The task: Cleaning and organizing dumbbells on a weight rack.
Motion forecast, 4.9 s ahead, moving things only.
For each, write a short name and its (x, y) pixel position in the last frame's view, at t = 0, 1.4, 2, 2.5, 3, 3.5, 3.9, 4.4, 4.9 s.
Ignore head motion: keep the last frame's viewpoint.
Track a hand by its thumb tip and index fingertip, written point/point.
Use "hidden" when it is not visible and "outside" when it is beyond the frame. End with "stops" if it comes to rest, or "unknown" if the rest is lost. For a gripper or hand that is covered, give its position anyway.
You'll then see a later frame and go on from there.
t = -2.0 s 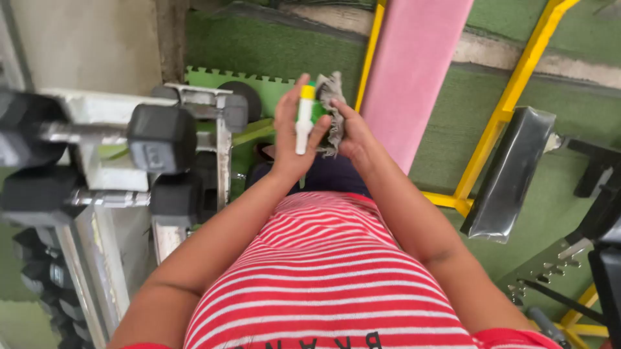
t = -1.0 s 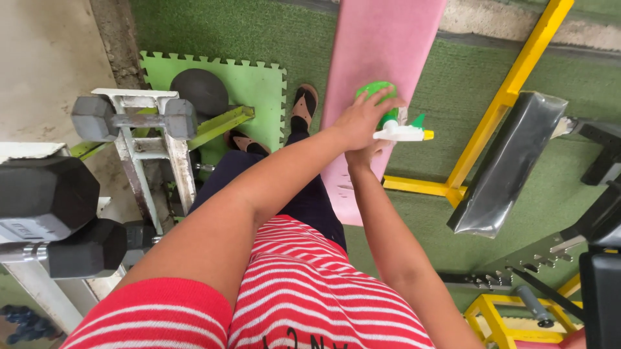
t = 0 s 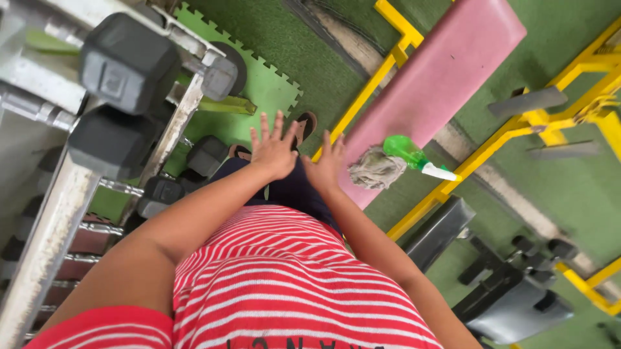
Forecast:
left hand: (296, 154)/(294, 120) (77, 263)/(34, 259) (90, 228)/(44, 225) (61, 195)/outside (52, 143)/outside (69, 104)/(23, 157) (92, 114)/(35, 138) (125, 103)/(45, 156) (111, 104)/(55, 161)
right hand: (303, 156)/(330, 131) (106, 258)/(40, 250) (106, 227)/(44, 221) (60, 195)/outside (7, 156)/outside (50, 102)/(23, 143) (95, 102)/(68, 132) unknown

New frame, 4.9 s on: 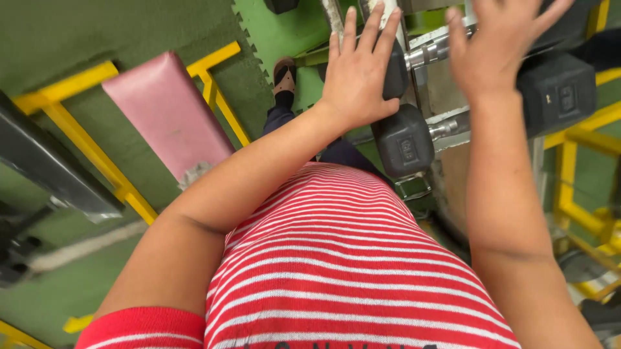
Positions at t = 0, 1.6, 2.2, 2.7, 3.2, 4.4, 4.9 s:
black hex dumbbell: (439, 48) (448, 36) (460, 43) (462, 38) (464, 33) (416, 82) (399, 65)
right hand: (459, 18)/outside (546, 14)/outside (551, 69)/outside unknown

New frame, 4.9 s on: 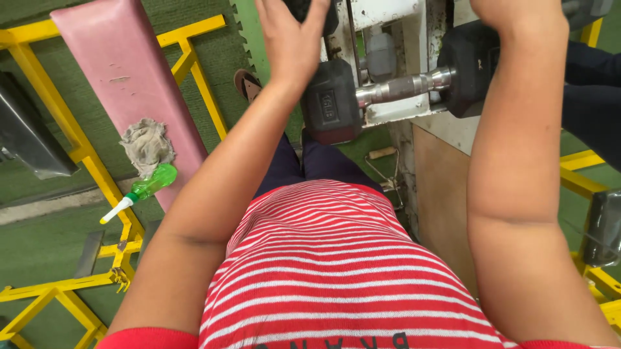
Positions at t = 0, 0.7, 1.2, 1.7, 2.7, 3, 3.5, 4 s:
black hex dumbbell: (325, 12) outside outside outside outside stops
left hand: outside (328, 45)/(272, 0) (300, 82)/(271, 14) (268, 45)/outside outside outside outside unknown

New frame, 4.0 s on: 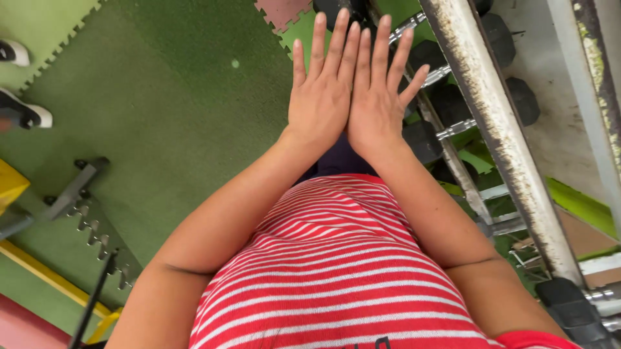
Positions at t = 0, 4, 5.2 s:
right hand: (352, 84)/(368, 33) outside outside

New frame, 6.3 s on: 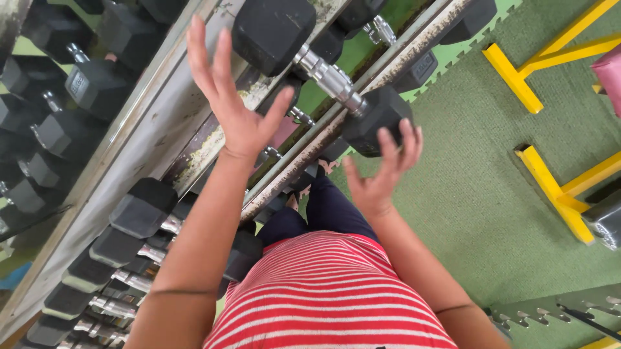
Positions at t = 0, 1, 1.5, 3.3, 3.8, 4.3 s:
black hex dumbbell: (330, 80) (364, 40) (372, 35) outside outside (457, 17)
left hand: (291, 88)/(232, 36) outside (349, 3)/outside unknown
right hand: (346, 154)/(383, 130) (438, 63)/(466, 40) (370, 109)/(430, 75) (437, 54)/(512, 27) (505, 0)/outside (506, 44)/(525, 34)

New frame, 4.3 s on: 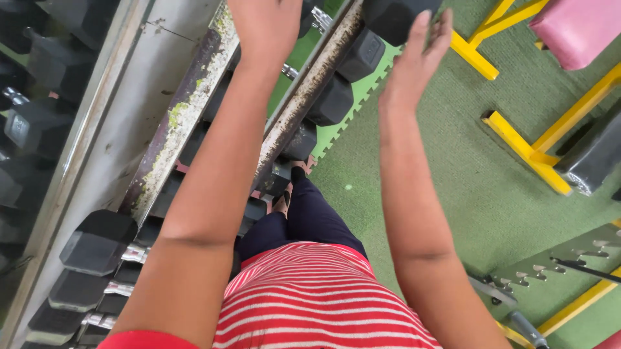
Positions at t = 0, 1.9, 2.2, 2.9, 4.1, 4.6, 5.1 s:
black hex dumbbell: (374, 4) hidden hidden hidden outside stops
black hex dumbbell: (145, 256) (166, 250) (162, 260) (190, 213) (210, 179) (220, 166) (232, 143)
left hand: outside (134, 208)/(89, 209) (98, 253)/(35, 259) unknown
right hand: (425, 23)/(443, 10) (233, 269)/(250, 229) (206, 295)/(213, 279) (250, 225)/(272, 196) (267, 204)/(267, 171) (266, 218)/(288, 167) (290, 185)/(296, 139)

